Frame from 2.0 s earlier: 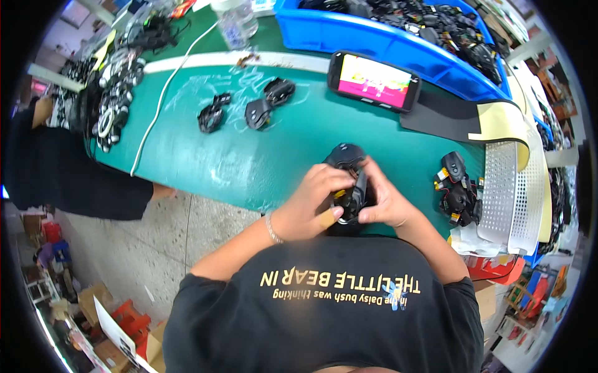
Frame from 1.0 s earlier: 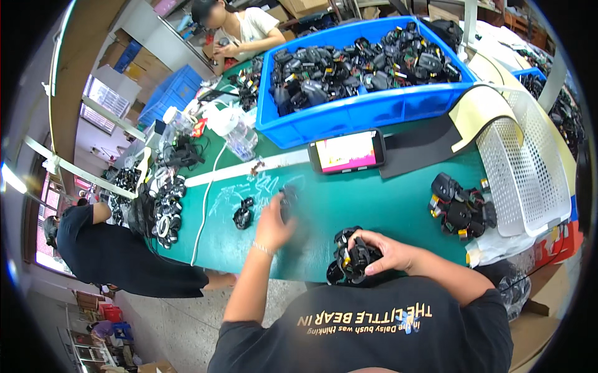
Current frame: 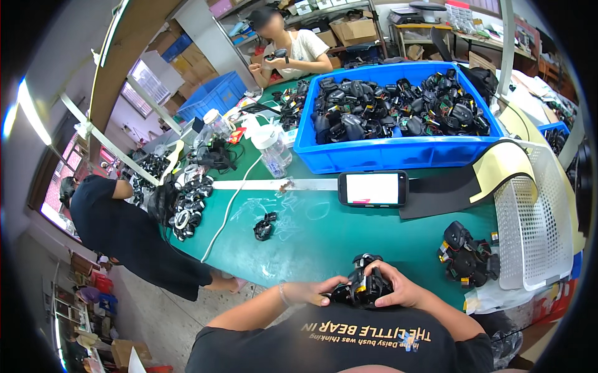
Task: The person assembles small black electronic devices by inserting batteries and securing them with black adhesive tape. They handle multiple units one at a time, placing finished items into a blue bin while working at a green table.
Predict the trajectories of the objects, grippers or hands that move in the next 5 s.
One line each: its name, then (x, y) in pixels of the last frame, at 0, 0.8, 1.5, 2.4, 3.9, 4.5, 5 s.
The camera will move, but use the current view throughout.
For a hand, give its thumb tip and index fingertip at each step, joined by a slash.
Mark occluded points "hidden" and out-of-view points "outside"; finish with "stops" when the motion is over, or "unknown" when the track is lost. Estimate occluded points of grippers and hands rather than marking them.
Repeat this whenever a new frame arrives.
bunch of black electronic devices: (363, 283) (393, 251) (408, 239) (418, 244) (417, 248) stops
black device with rounded cover: (326, 283) (360, 273) (374, 265) stops
left hand: (330, 301)/(352, 283) (371, 255)/(389, 247) (367, 242)/(394, 246) (364, 249)/(393, 240) (369, 252)/(395, 244) stops
right hand: (372, 305)/(366, 275) (389, 261)/(403, 233) (399, 254)/(424, 218) (405, 263)/(441, 223) (404, 269)/(437, 226) (401, 266)/(435, 228) (400, 263)/(433, 227)

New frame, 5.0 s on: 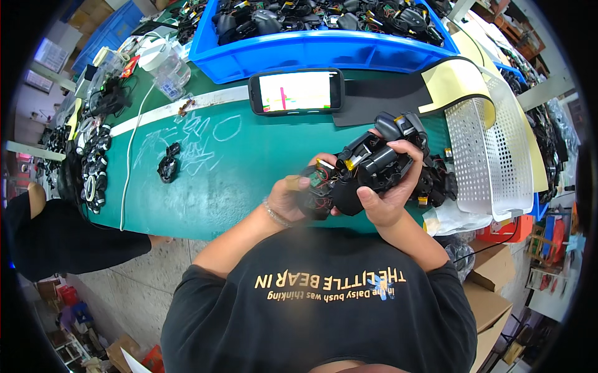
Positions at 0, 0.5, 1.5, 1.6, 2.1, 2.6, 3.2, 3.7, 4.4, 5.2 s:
bunch of black electronic devices: (368, 168) (393, 107) hidden hidden hidden hidden hidden hidden hidden hidden
black device with rounded cover: (317, 190) (336, 142) hidden hidden hidden hidden hidden hidden hidden hidden
open black device with wired battery and motor: hidden hidden (412, 154) (412, 154) (412, 154) (381, 157) (304, 167) (276, 172) (311, 182) (321, 180)
open black device with matte cover: hidden hidden hidden hidden (416, 171) (442, 191) (432, 191) (411, 191) (383, 155) (381, 144)
left hand: (307, 176)/(337, 160) (337, 104)/(360, 104) (422, 348)/(476, 320) outside (393, 175)/(419, 140) (374, 165)/(383, 142) (290, 154)/(310, 138) (278, 175)/(281, 147) (296, 180)/(317, 145) (305, 190)/(303, 151)
right hand: (354, 190)/(393, 142) (375, 114)/(422, 73) (460, 146)/(452, 107) (444, 175)/(445, 136) (411, 189)/(439, 157) (426, 203)/(433, 194) (427, 195)/(439, 176) (396, 210)/(399, 204) (383, 165)/(382, 148) (343, 183)/(343, 168)

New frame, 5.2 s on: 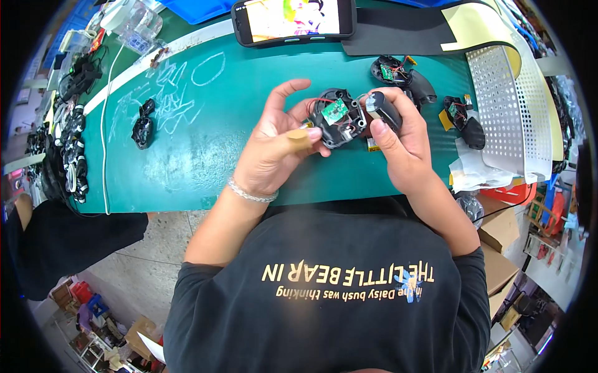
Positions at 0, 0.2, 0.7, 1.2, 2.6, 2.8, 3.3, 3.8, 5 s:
open black device with wired battery and motor: (338, 118) (363, 113) (301, 106) (291, 101) (299, 102) (294, 115) (300, 103) (299, 105) (330, 112)
left hand: (317, 132)/(309, 83) (291, 111)/(270, 83) (292, 102)/(315, 97) (291, 98)/(308, 99) (299, 100)/(316, 104) (295, 98)/(313, 100) (299, 97)/(302, 88) (297, 98)/(301, 91) (333, 110)/(329, 88)
right hand: (370, 122)/(366, 103) (396, 109)/(381, 86) (328, 168)/(333, 138) (449, 53)/(456, 50) (452, 52)/(459, 55) (448, 48)/(449, 48) (455, 44)/(455, 33) (448, 40)/(446, 37) (378, 103)/(392, 46)

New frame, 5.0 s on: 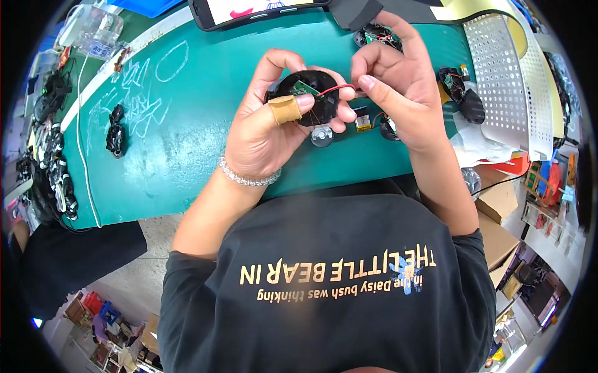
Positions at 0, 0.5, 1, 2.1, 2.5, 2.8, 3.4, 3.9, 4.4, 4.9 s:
open black device with wired battery and motor: (306, 95) (309, 89) (333, 88) hidden hidden (425, 56) (373, 195) (360, 169) (342, 116) (336, 115)
piece of black adhesive tape: (358, 13) (361, 31) (456, 15) hidden hidden hidden (414, 23) (393, 49) (376, 110) (373, 109)
left hand: (309, 94)/(302, 67) (305, 84)/(303, 51) (323, 94)/(335, 65) unknown
right hand: (365, 80)/(377, 12) (361, 94)/(367, 34) (421, 73)/(478, 16) unknown

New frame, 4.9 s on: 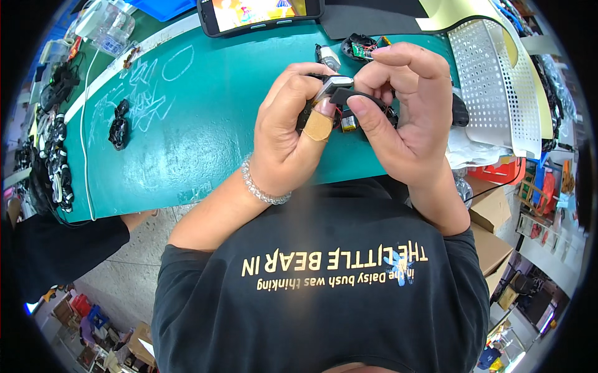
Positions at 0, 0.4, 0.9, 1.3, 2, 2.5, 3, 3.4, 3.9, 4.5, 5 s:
open black device with wired battery and motor: (318, 104) (318, 104) (324, 101) (335, 103) (357, 159) (356, 144) (336, 116) (328, 102) stops
piece of black adhesive tape: (348, 96) (349, 95) (365, 100) (360, 116) (348, 143) (356, 134) (378, 123) (396, 96) (390, 110) (385, 106) (392, 76)
left hand: (332, 103)/(325, 100) (333, 104)/(327, 100) (333, 114)/(329, 107) (332, 118)/(342, 107) (333, 140)/(350, 142) (346, 131)/(358, 134) (343, 126)/(350, 104) (338, 122)/(321, 72) (326, 99)/(326, 74) (332, 101)/(333, 82) (330, 103)/(334, 80)
right hand: (353, 100)/(375, 53) (352, 102)/(388, 55) (348, 107)/(361, 71) (343, 132)/(350, 99) (363, 154)/(382, 128) (359, 162)/(380, 117) (353, 140)/(376, 113) (384, 108)/(396, 83) (379, 123)/(370, 92) (383, 112)/(367, 88) (378, 81)/(372, 61)

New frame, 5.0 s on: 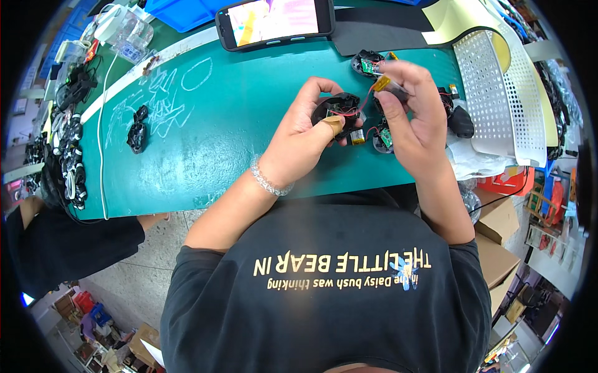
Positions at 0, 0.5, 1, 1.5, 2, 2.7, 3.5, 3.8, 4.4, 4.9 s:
open black device with wired battery and motor: (336, 114) (338, 114) (346, 115) (341, 116) (338, 117) (338, 123) (352, 128) (354, 134) (342, 126) (237, 99)
left hand: (340, 117)/(344, 95) (339, 120)/(343, 94) (347, 120)/(346, 90) (342, 116)/(346, 100) (343, 124)/(346, 103) (339, 130)/(346, 111) (349, 128)/(363, 122) (345, 132)/(359, 125) (341, 133)/(346, 114) (239, 103)/(237, 86)
right hand: (384, 96)/(378, 78) (374, 81)/(370, 75) (343, 89)/(363, 72) (353, 110)/(364, 97) (348, 109)/(356, 101) (351, 111)/(358, 110) (380, 116)/(382, 110) (378, 123)/(380, 122) (367, 120)/(375, 112) (404, 92)/(400, 63)

